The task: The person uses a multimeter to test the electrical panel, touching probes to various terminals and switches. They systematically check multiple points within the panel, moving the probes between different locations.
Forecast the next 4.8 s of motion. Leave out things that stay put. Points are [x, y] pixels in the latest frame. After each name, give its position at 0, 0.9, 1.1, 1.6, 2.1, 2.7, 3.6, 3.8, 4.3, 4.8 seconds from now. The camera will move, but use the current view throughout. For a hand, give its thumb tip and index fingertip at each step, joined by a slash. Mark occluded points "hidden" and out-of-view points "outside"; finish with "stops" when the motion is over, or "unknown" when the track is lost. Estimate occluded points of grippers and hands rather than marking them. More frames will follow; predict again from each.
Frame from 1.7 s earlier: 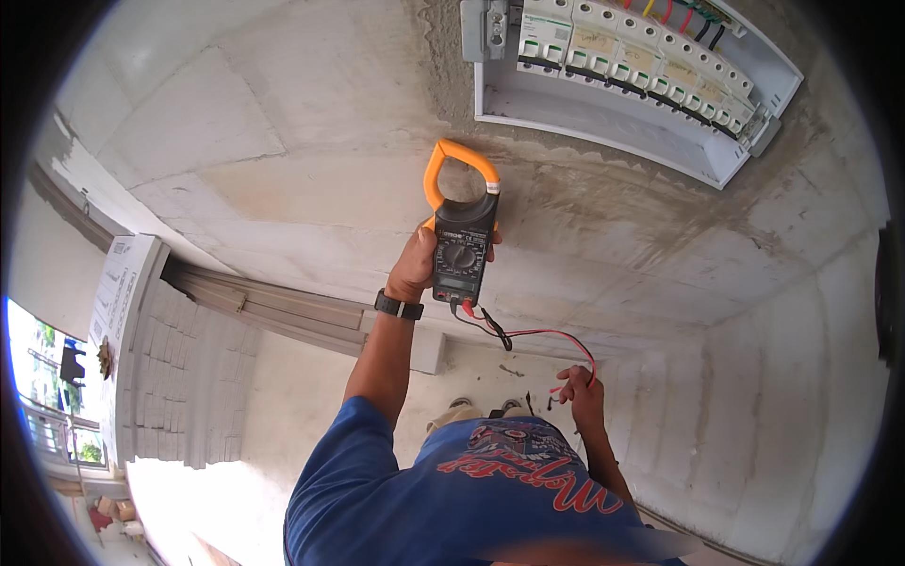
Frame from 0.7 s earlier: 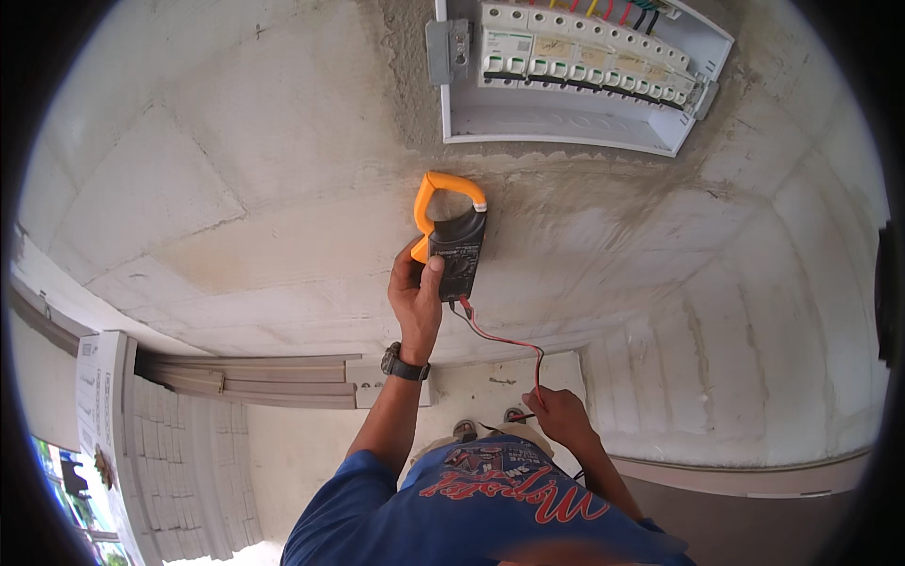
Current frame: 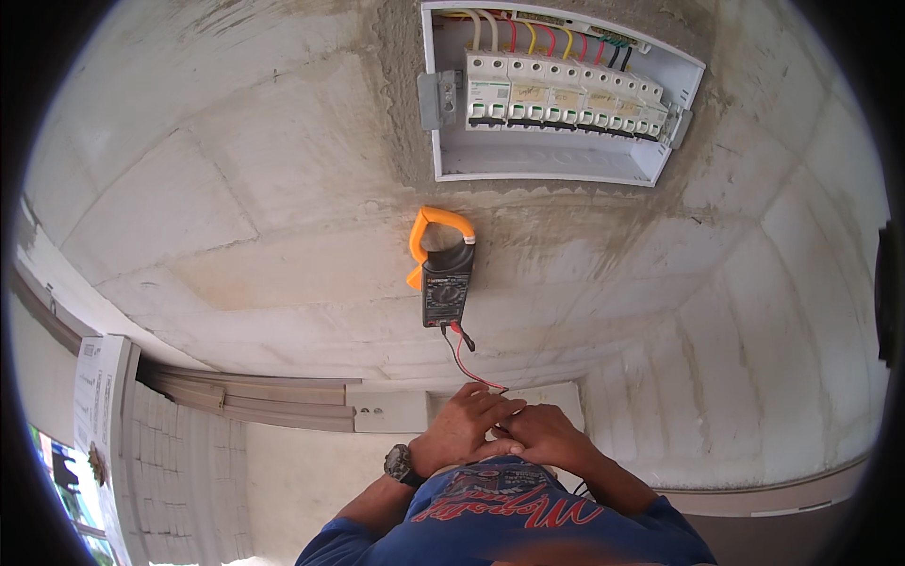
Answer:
red test probe: hidden hidden hidden [541, 379] [435, 369] [448, 379] [437, 387] [441, 386] [453, 377] [458, 368]
black test probe: hidden hidden hidden [554, 373] [441, 362] [456, 377] [446, 382] [450, 381] [462, 372] [468, 366]
left hand: [522, 452]/[522, 405] [522, 430]/[519, 419] [541, 419]/[530, 402] [498, 366]/[545, 384] [420, 381]/[455, 381] [455, 387]/[476, 377] [452, 396]/[463, 384] [456, 396]/[467, 385] [468, 389]/[480, 378] [473, 384]/[486, 371]
right hand: [496, 434]/[512, 434] [608, 395]/[608, 390] [607, 394]/[609, 386] [521, 449]/[504, 437] [438, 439]/[406, 421] [520, 308]/[514, 252] [498, 127]/[504, 91] [506, 130]/[504, 86] [539, 131]/[533, 90] [562, 139]/[560, 88]

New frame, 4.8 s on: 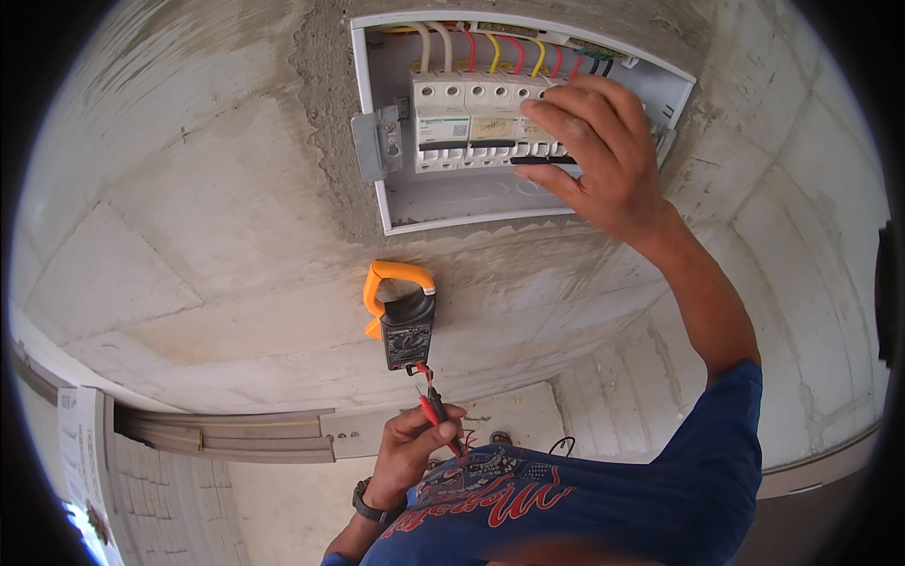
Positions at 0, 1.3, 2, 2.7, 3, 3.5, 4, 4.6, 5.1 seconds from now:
red test probe: [431, 415] [462, 395] [480, 392] [490, 362] [513, 327] [513, 335] [468, 345] [396, 327] [357, 246]
black test probe: [441, 412] [472, 392] [489, 388] [499, 359] [526, 326] [560, 331] [641, 271] [644, 213] [547, 186]
left hand: [449, 430]/[460, 414] [477, 407]/[487, 397] [494, 403]/[503, 393] [506, 372]/[514, 358] [532, 343]/[539, 328] [516, 334]/[525, 308] [484, 359]/[459, 312] [455, 366]/[428, 266] [379, 227]/[369, 190]
right hand: [528, 169]/[529, 113] [591, 174]/[601, 119] [610, 173]/[624, 127] [585, 337]/[592, 322] [538, 384]/[549, 373] [580, 360]/[591, 353] [688, 330]/[682, 276] [612, 298]/[659, 294] [536, 249]/[550, 231]

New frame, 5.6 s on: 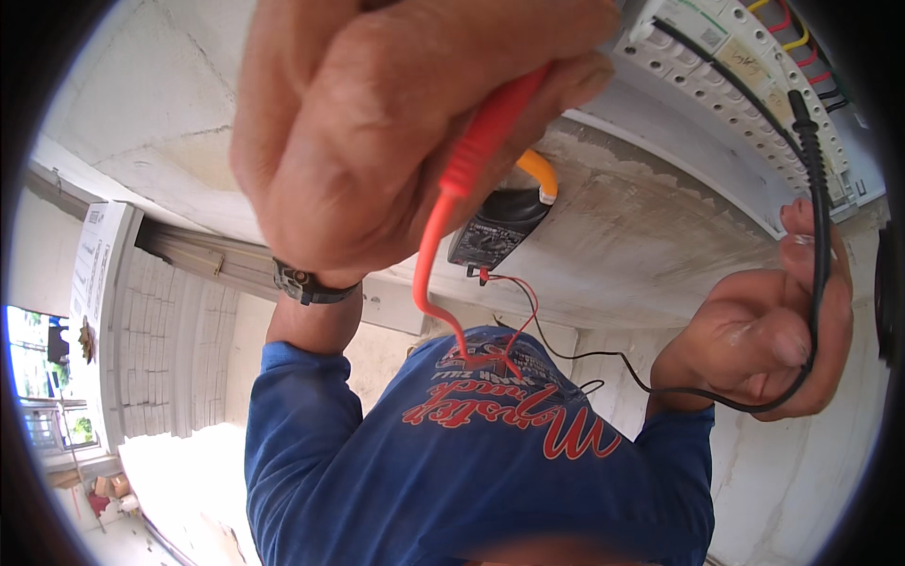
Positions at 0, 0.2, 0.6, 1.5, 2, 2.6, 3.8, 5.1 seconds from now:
red test probe: [498, 116] [432, 99] [569, 119] [610, 175] [645, 56] [660, 23] hidden [730, 44]
black test probe: [816, 184] [803, 176] [712, 213] [717, 223] [775, 126] [754, 62] [763, 71] [785, 90]
left hand: [512, 73]/[468, 11] [491, 49]/outside [546, 160]/[564, 155] [594, 235]/[600, 211] [610, 93]/[674, 74] [643, 26]/[694, 15] unknown
right hand: [785, 347]/[801, 240] [743, 367]/[788, 246] [671, 265]/[732, 307] [698, 301]/[740, 297] [727, 193]/[794, 185] [740, 135]/[773, 104] [787, 117]/[797, 95] [734, 123]/[801, 115]

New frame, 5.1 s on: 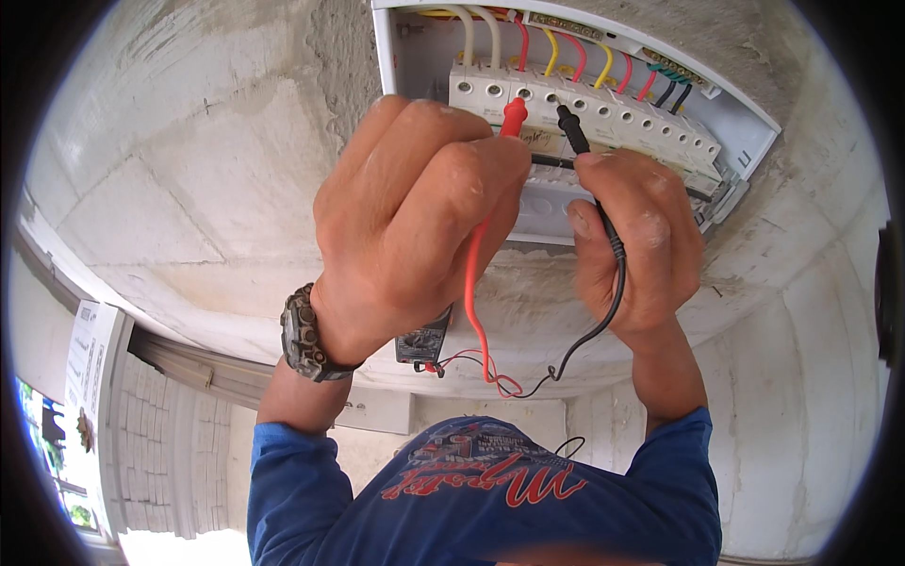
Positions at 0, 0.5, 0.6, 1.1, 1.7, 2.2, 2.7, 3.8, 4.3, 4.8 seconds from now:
red test probe: [509, 134] [526, 140] [532, 155] [586, 181] [584, 161] [506, 135] [557, 145] [604, 186] [569, 159] [610, 163]
black test probe: [577, 139] [583, 145] [587, 149] [627, 157] [606, 150] [589, 146] [625, 157] [653, 173] [631, 156] [672, 176]
left hand: [494, 164]/[514, 153] [516, 162]/[541, 154] [521, 157]/[543, 150] [501, 145]/[525, 126] [503, 154]/[531, 131] [508, 160]/[524, 147] [540, 187]/[562, 174] [570, 152]/[593, 137] [556, 169]/[586, 155] [575, 204]/[623, 187]
right hand: [546, 193]/[586, 156] [558, 200]/[594, 168] [565, 197]/[603, 165] [626, 167]/[632, 130] [633, 124]/[625, 103] [573, 155]/[592, 135] [602, 194]/[633, 175] [634, 164]/[648, 149] [625, 176]/[641, 156] [651, 206]/[680, 194]

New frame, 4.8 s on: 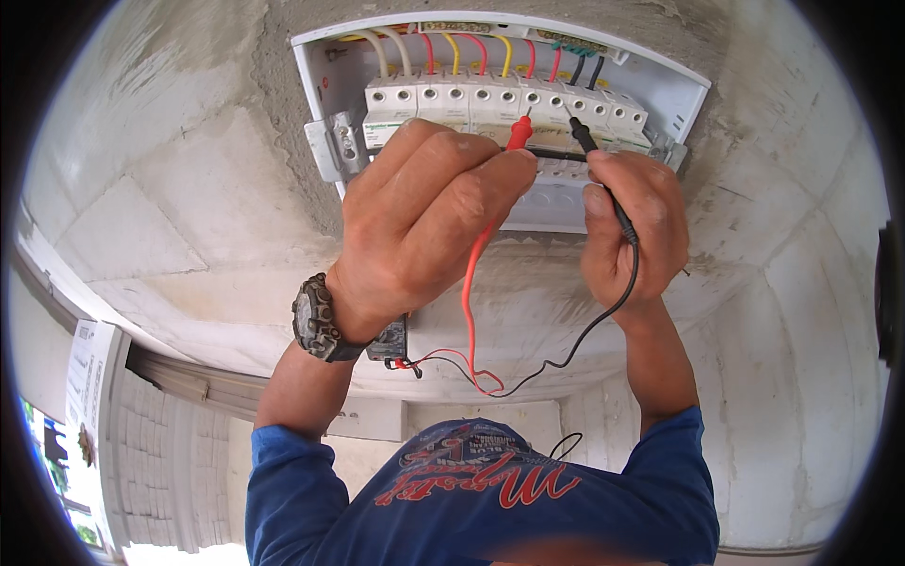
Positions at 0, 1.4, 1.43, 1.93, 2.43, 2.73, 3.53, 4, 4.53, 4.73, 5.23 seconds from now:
red test probe: [516, 141] [527, 128] [527, 129] [539, 143] [569, 136] [572, 135] [577, 136] [604, 196] [613, 188] [615, 189] [605, 185]
black test probe: [588, 146] [575, 139] [575, 139] [599, 153] [616, 144] [617, 143] [618, 144] [653, 181] [662, 177] [666, 175] [666, 167]
left hand: [494, 187]/[521, 159] [506, 172]/[541, 141] [506, 172]/[541, 142] [515, 192]/[551, 161] [546, 175]/[583, 153] [549, 178]/[584, 153] [553, 180]/[590, 152] [574, 181]/[594, 153] [582, 171]/[591, 153] [588, 166]/[598, 152] [588, 167]/[601, 151]
right hand: [574, 180]/[593, 160] [546, 171]/[571, 147] [546, 170]/[571, 146] [570, 190]/[603, 164] [593, 176]/[622, 156] [589, 175]/[620, 153] [590, 175]/[619, 152] [615, 159]/[638, 143] [621, 149]/[636, 136] [620, 147]/[635, 133] [633, 152]/[641, 129]

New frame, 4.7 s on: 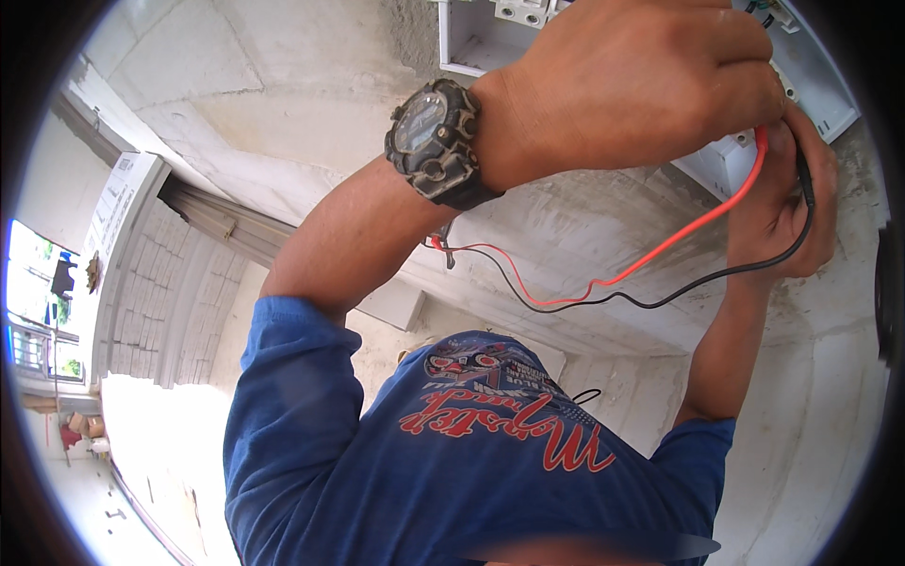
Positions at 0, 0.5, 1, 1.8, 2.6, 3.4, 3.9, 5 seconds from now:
red test probe: [761, 139] [753, 127] [520, 90] [470, 73] [489, 66] [504, 44] [522, 37] [481, 107]
black test probe: [802, 167] [803, 161] [734, 166] outside outside outside hidden outside
left hand: [739, 101]/[757, 89] [741, 100]/[761, 90] [512, 127]/[515, 94] [479, 106]/[459, 83] [488, 101]/[472, 76] [493, 64]/[493, 55] [510, 57]/[515, 50] [479, 138]/[471, 121]
right hand: [767, 111]/[786, 107] [776, 125]/[791, 108] [705, 211]/[742, 172] [567, 46]/outside [549, 3]/outside outside unknown

